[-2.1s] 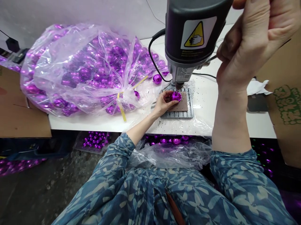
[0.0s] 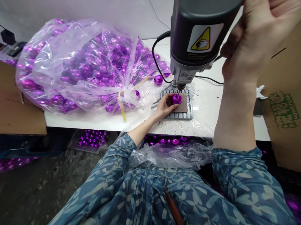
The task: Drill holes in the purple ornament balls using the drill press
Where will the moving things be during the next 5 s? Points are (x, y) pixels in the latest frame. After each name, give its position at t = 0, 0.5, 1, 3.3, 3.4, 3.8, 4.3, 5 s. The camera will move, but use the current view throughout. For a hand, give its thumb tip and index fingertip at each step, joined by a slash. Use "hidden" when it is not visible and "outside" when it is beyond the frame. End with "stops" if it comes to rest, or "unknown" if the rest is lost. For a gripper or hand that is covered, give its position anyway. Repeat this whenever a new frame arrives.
drill press feed lever: (220, 57) (223, 49) (224, 49) hidden (221, 54) (214, 67) (213, 72) (212, 75)
purple ornament ball: (177, 99) (160, 98) (160, 143) hidden hidden hidden hidden hidden
purple ornament ball: (159, 80) (159, 80) (159, 80) (176, 99) stops
left hand: (180, 105)/(175, 96) (159, 96)/(161, 94) (163, 154)/(167, 145) (179, 105)/(175, 95) stops
right hand: outside/(249, 2) outside/(239, 2) outside/(229, 6) unknown

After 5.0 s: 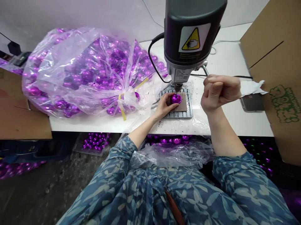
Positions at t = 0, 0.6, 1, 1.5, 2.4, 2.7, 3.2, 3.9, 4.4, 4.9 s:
drill press feed lever: (207, 72) (213, 55) (213, 54) (212, 55) (211, 57) (211, 57) (208, 63) (206, 71) (210, 61) (212, 57)
purple ornament ball: (175, 99) (168, 136) hidden hidden hidden hidden hidden hidden hidden hidden
purple ornament ball: (136, 96) (136, 96) (134, 95) (155, 92) (173, 95) (177, 98) (176, 98) (177, 98) (176, 99) (165, 147)
left hand: (180, 104)/(175, 95) (175, 145)/(173, 135) (140, 96)/(142, 94) (154, 89)/(154, 85) (177, 99)/(171, 91) (179, 105)/(175, 95) (180, 103)/(175, 95) (180, 103)/(175, 95) (179, 103)/(173, 96) (169, 125)/(163, 127)
right hand: (215, 88)/(205, 82) outside/(226, 8) outside/(229, 3) outside/(229, 7) outside/(229, 8) outside/(230, 7) (247, 20)/(223, 37) (227, 73)/(214, 73) outside/(224, 26) outside/(223, 9)

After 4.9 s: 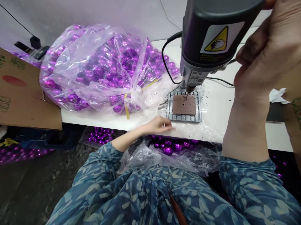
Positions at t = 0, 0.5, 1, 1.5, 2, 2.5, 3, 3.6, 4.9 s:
drill press feed lever: (234, 61) (235, 59) (234, 62) (233, 63) (233, 64) (233, 65) (233, 65) (226, 74) hidden
purple ornament ball: hidden (154, 71) (165, 88) (167, 97) (178, 98) (182, 100) (185, 102) (185, 102) hidden
left hand: (176, 128)/(169, 129) (160, 76)/(162, 70) (162, 80)/(165, 81) (163, 93)/(170, 94) (180, 99)/(177, 93) (184, 106)/(182, 94) (188, 109)/(185, 96) (189, 109)/(186, 97) (172, 130)/(172, 131)
right hand: outside/(254, 9) outside/(260, 13) outside/(263, 14) outside/(260, 16) outside/(261, 15) outside/(258, 20) outside/(257, 24) (265, 68)/(241, 71) unknown

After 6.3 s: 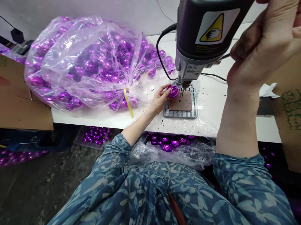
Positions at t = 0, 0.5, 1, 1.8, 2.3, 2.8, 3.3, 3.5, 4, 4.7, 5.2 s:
drill press feed lever: (227, 56) (226, 56) (226, 57) (221, 66) (221, 67) (229, 53) (230, 50) (231, 49) (229, 52) (229, 56) (228, 56)
purple ornament ball: (173, 92) (179, 94) (182, 97) (181, 98) (182, 98) (161, 146) hidden hidden hidden hidden hidden
purple ornament ball: hidden hidden hidden hidden hidden hidden hidden (156, 68) (161, 89) (178, 95) (179, 95)
left hand: (171, 89)/(171, 85) (182, 98)/(177, 87) (185, 103)/(181, 92) (185, 104)/(180, 93) (185, 103)/(180, 93) (167, 151)/(166, 145) (155, 75)/(157, 69) (160, 72)/(162, 66) (163, 87)/(162, 82) (181, 99)/(177, 89) (181, 99)/(178, 90)
right hand: outside/(259, 4) outside/(258, 4) outside/(251, 7) (257, 61)/(236, 63) (254, 58)/(234, 63) outside/(254, 2) outside outside outside/(257, 4) outside/(258, 5) outside/(257, 6)

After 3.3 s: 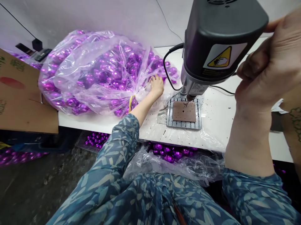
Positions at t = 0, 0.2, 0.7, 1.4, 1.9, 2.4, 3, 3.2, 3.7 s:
drill press feed lever: (236, 74) (237, 73) (235, 76) (235, 79) (234, 79) (234, 80) (228, 85) (228, 86) (226, 88)
purple ornament ball: hidden (160, 78) (165, 99) (182, 105) (182, 105) (184, 109) stops
left hand: (159, 85)/(162, 79) (164, 82)/(166, 76) (167, 98)/(166, 92) (184, 110)/(181, 99) (184, 110)/(182, 100) (187, 115)/(183, 103) stops
right hand: outside/(265, 31) outside/(263, 31) outside/(262, 36) outside/(262, 37) outside/(261, 38) outside/(263, 38) (272, 73)/(244, 75) (266, 86)/(243, 85) (244, 104)/(233, 95)

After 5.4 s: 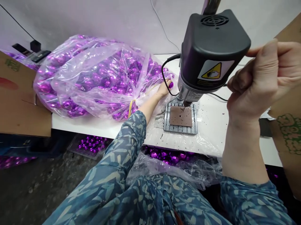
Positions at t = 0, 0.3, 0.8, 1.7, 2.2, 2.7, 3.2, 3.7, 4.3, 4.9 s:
drill press feed lever: (226, 85) (225, 86) (224, 90) (221, 93) (219, 95) (217, 97) (225, 86) (226, 84) stops
purple ornament ball: (169, 84) (162, 92) (177, 111) (182, 113) (181, 113) (181, 112) (173, 128) hidden hidden hidden
purple ornament ball: hidden hidden hidden hidden hidden hidden hidden hidden (154, 77) (158, 88)
left hand: (173, 86)/(174, 82) (164, 90)/(162, 90) (178, 111)/(175, 106) (183, 118)/(181, 109) (183, 118)/(180, 109) (182, 118)/(180, 109) (177, 135)/(175, 126) (162, 100)/(163, 103) (158, 82)/(160, 78) (159, 81)/(162, 84)
right hand: (276, 41)/(247, 55) (300, 44)/(245, 57) outside/(246, 58) (258, 81)/(235, 83) (245, 103)/(230, 98) (228, 116)/(219, 107) (276, 35)/(246, 46) (269, 23)/(246, 50) (291, 39)/(249, 53) (284, 37)/(246, 53)

